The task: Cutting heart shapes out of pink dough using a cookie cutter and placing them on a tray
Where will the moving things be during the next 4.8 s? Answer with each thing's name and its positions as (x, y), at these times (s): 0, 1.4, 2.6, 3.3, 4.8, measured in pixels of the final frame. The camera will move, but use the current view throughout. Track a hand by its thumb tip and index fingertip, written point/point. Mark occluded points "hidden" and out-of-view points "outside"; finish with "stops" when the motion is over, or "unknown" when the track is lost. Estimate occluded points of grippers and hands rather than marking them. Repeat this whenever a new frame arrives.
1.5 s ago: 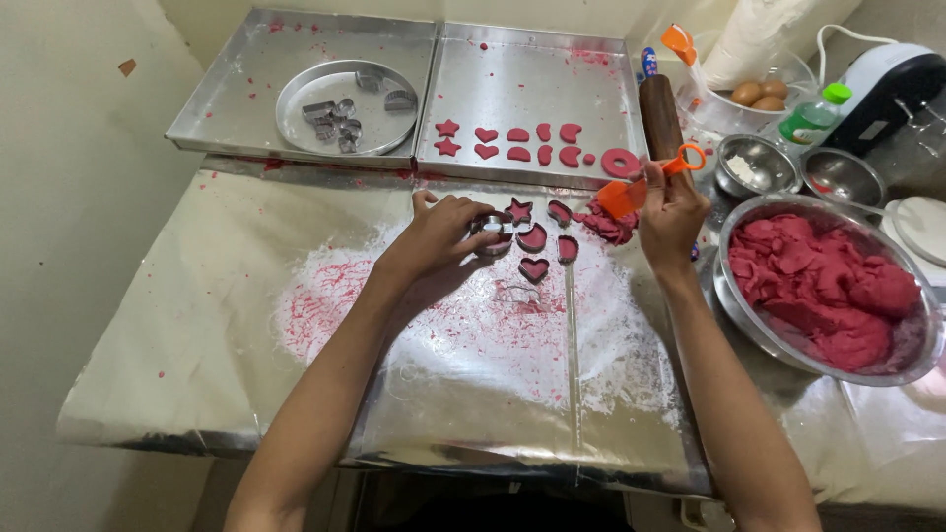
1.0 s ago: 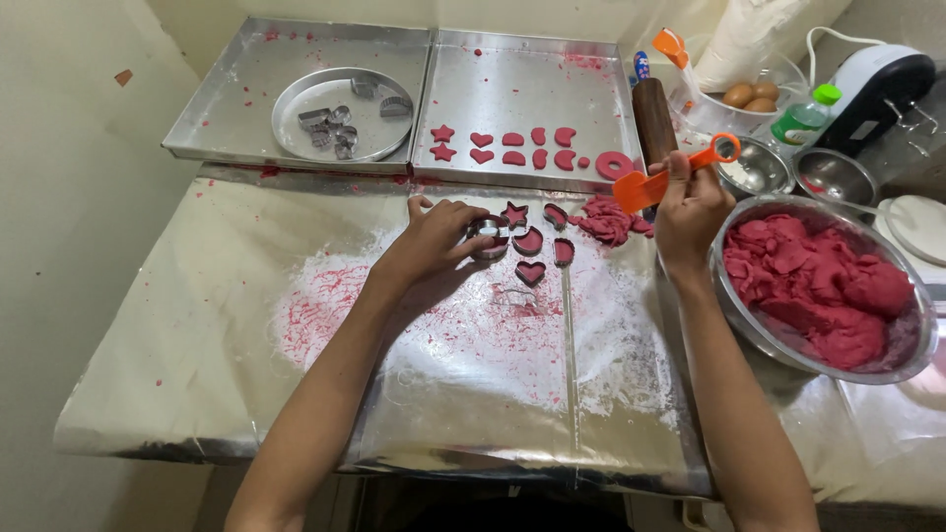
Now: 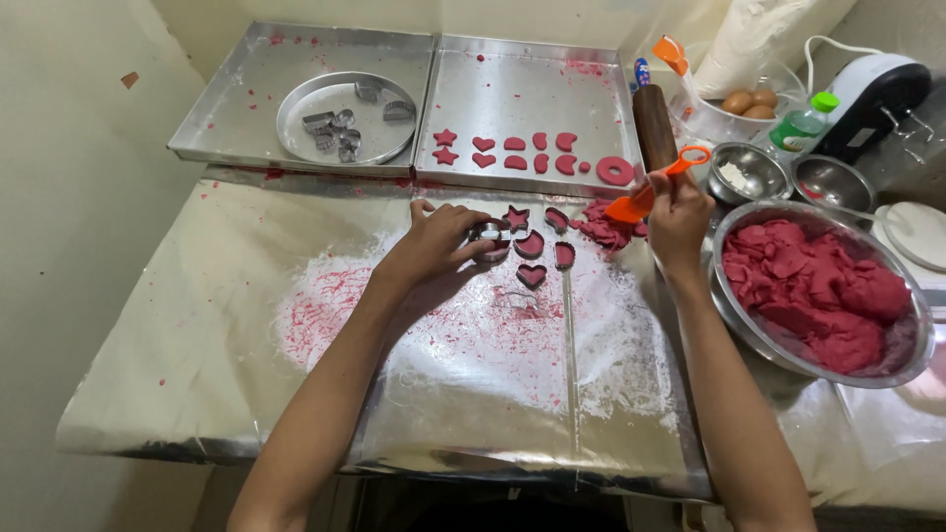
orange plastic spatula: (652, 188) (643, 310) stops
right hand: (644, 168)/(644, 182) (619, 257)/(620, 250) (591, 219)/(603, 206) (596, 232)/(612, 231) (612, 232)/(595, 218)

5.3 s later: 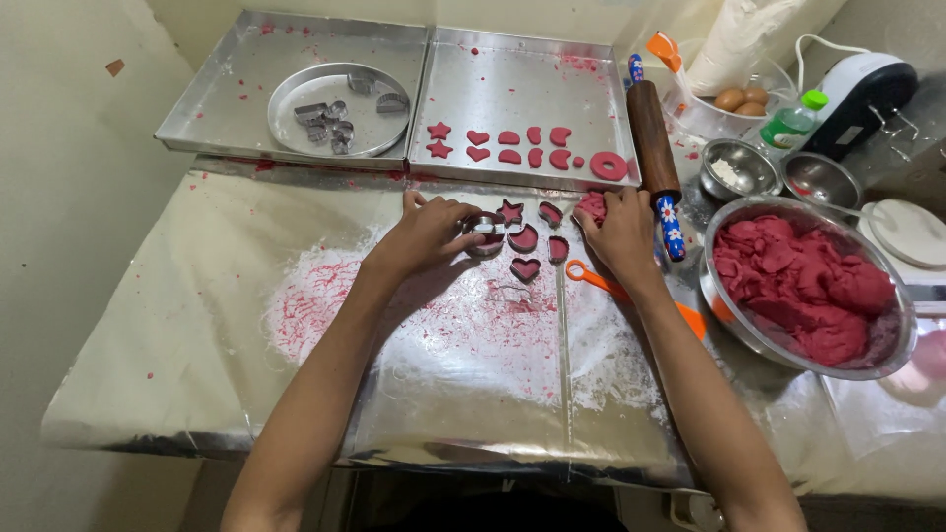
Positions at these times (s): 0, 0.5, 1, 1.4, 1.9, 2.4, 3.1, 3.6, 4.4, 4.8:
lump of pink dough scraps: (593, 208) (592, 207) (590, 208) (598, 221) (610, 203) (626, 216) (611, 220) (612, 213) (602, 220) (606, 228)
right hand: (574, 214)/(604, 201) (586, 213)/(601, 204) (592, 215)/(593, 194) (605, 220)/(593, 209) (597, 206)/(598, 196) (628, 206)/(626, 192) (631, 233)/(622, 232) (588, 216)/(618, 208) (596, 228)/(610, 214) (636, 245)/(591, 202)

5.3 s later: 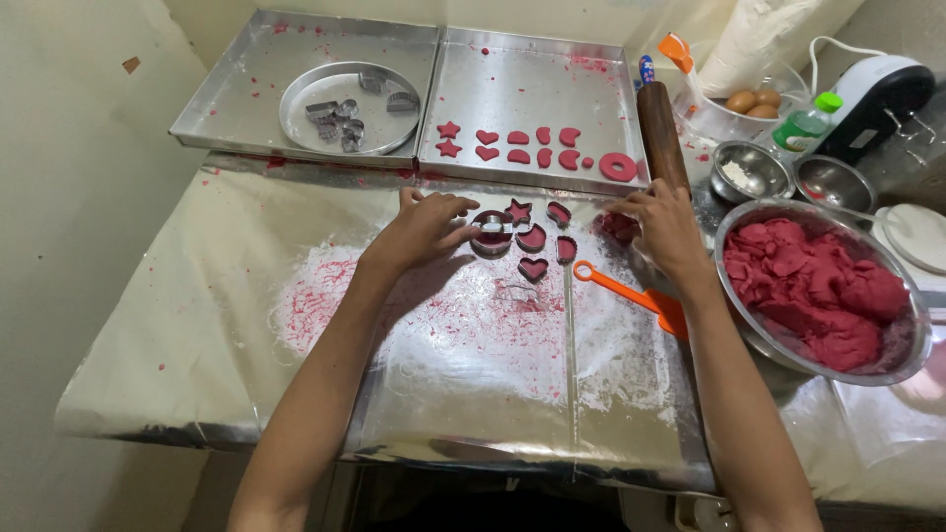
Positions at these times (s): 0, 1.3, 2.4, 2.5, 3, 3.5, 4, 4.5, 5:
metal star cookie cutter: (519, 213) (520, 211) (531, 203) (530, 201) (527, 198) (524, 201) (528, 200) (607, 165) (606, 260)
left hand: (477, 232)/(477, 208) (466, 193)/(470, 187) (522, 209)/(526, 186) (520, 206)/(526, 186) (515, 202)/(521, 185) (515, 202)/(521, 183) (517, 207)/(522, 189) (516, 207)/(515, 185) (520, 211)/(514, 192)
right hand: (632, 237)/(613, 215) (526, 225)/(521, 206) (535, 213)/(535, 188) (537, 214)/(539, 189) (536, 215)/(525, 201) (534, 218)/(523, 206) (541, 212)/(529, 206) (602, 181)/(609, 160) (593, 243)/(604, 227)

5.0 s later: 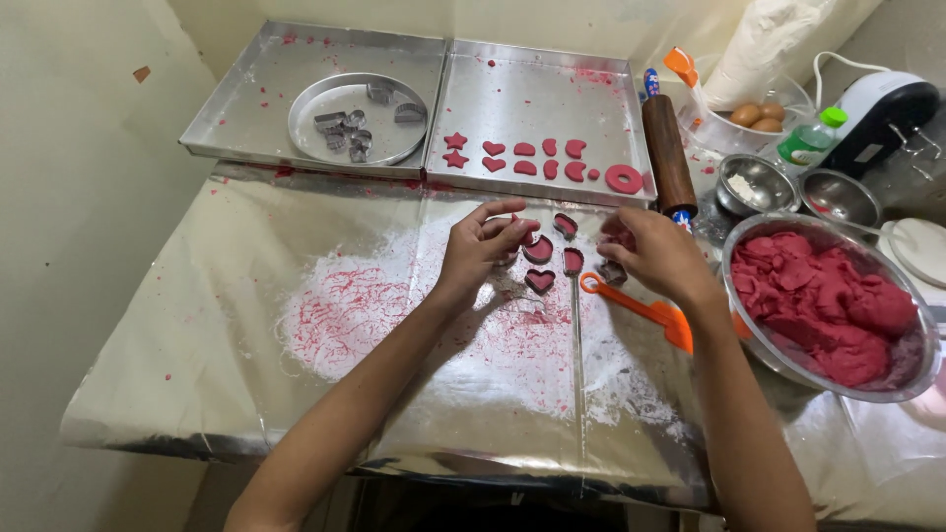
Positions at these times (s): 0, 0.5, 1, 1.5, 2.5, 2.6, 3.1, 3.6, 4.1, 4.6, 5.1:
pink dough star: (522, 229) (532, 232) (538, 236) (539, 233) (547, 236) (547, 236) (551, 257) (548, 259) (549, 232) (542, 229) (537, 227)
left hand: (527, 223)/(521, 203) (540, 240)/(524, 204) (544, 250)/(526, 201) (551, 255)/(538, 199) (539, 240)/(540, 231) (540, 241)/(541, 230) (545, 256)/(551, 245) (549, 257)/(552, 248) (553, 248)/(552, 232) (546, 235)/(549, 221) (538, 234)/(538, 208)
right hand: (599, 255)/(610, 239) (545, 244)/(537, 230) (548, 236)/(549, 226) (547, 227)/(544, 227) (547, 237)/(545, 240) (548, 239)/(544, 240) (546, 275)/(546, 262) (551, 269)/(546, 261) (548, 243)/(556, 219) (546, 237)/(544, 223) (557, 225)/(558, 213)

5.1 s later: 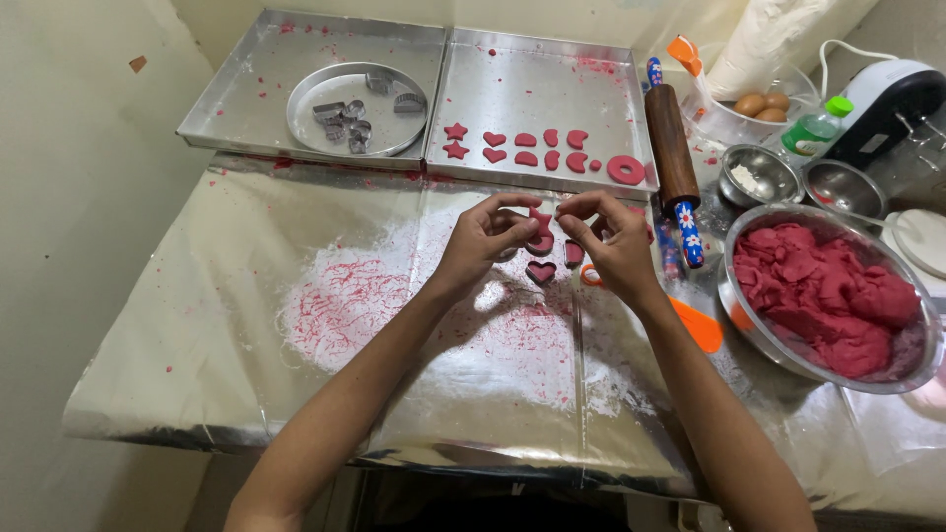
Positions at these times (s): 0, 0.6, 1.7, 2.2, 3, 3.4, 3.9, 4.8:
pink dough star: (538, 219) (539, 215) (541, 227) (542, 227) (468, 110) (455, 110) stops
left hand: (539, 226)/(539, 200) (537, 225)/(536, 197) (542, 227)/(543, 216) (540, 239)/(532, 202) (446, 181)/(434, 184) (428, 172)/(428, 174) (431, 175)/(432, 175) (504, 216)/(496, 211)
right hand: (558, 217)/(559, 205) (547, 223)/(548, 212) (536, 237)/(538, 225) (539, 239)/(542, 225) (461, 110)/(469, 109) (450, 111)/(458, 112) (448, 119)/(456, 114) (542, 244)/(544, 234)

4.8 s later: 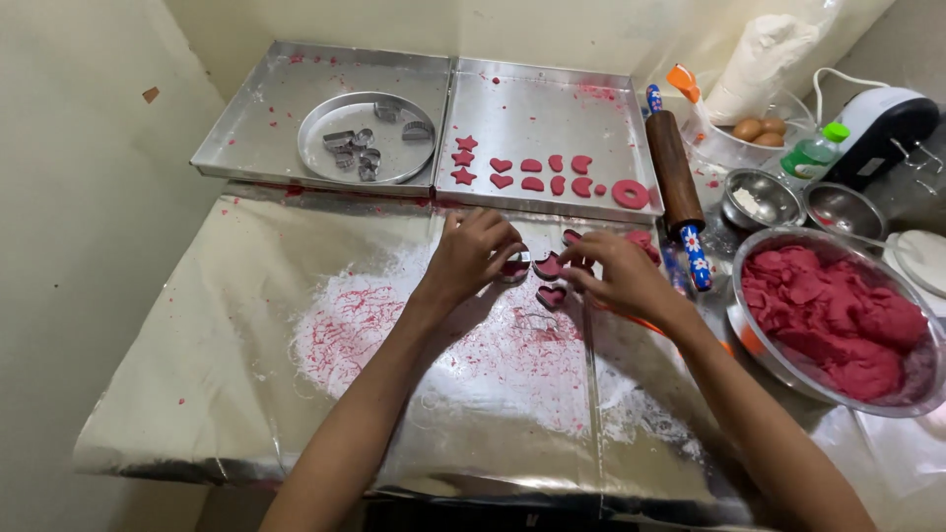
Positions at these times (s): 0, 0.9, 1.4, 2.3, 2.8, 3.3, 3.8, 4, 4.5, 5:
metal heart cookie cutter: (551, 297) (562, 285) (589, 330) stops
pink dough heart: (551, 297) (551, 297) (557, 299) (562, 303) (563, 271) (567, 273) (567, 270) (569, 282) (572, 276) (577, 269)
left hand: (523, 247)/(514, 241) (539, 262)/(549, 255) (544, 304)/(547, 289) (554, 312)/(555, 300) (575, 284)/(565, 258) (567, 293)/(570, 255) (568, 288)/(573, 249) (572, 296)/(576, 265) (570, 285)/(566, 269) (570, 276)/(565, 273)
right hand: (562, 275)/(563, 265) (559, 301)/(564, 277) (583, 336)/(598, 318) (566, 310)/(571, 299) (573, 279)/(568, 276) (569, 280)/(568, 276) (578, 273)/(572, 275) (577, 277)/(568, 282) (578, 283)/(576, 258) (582, 276)/(583, 251)

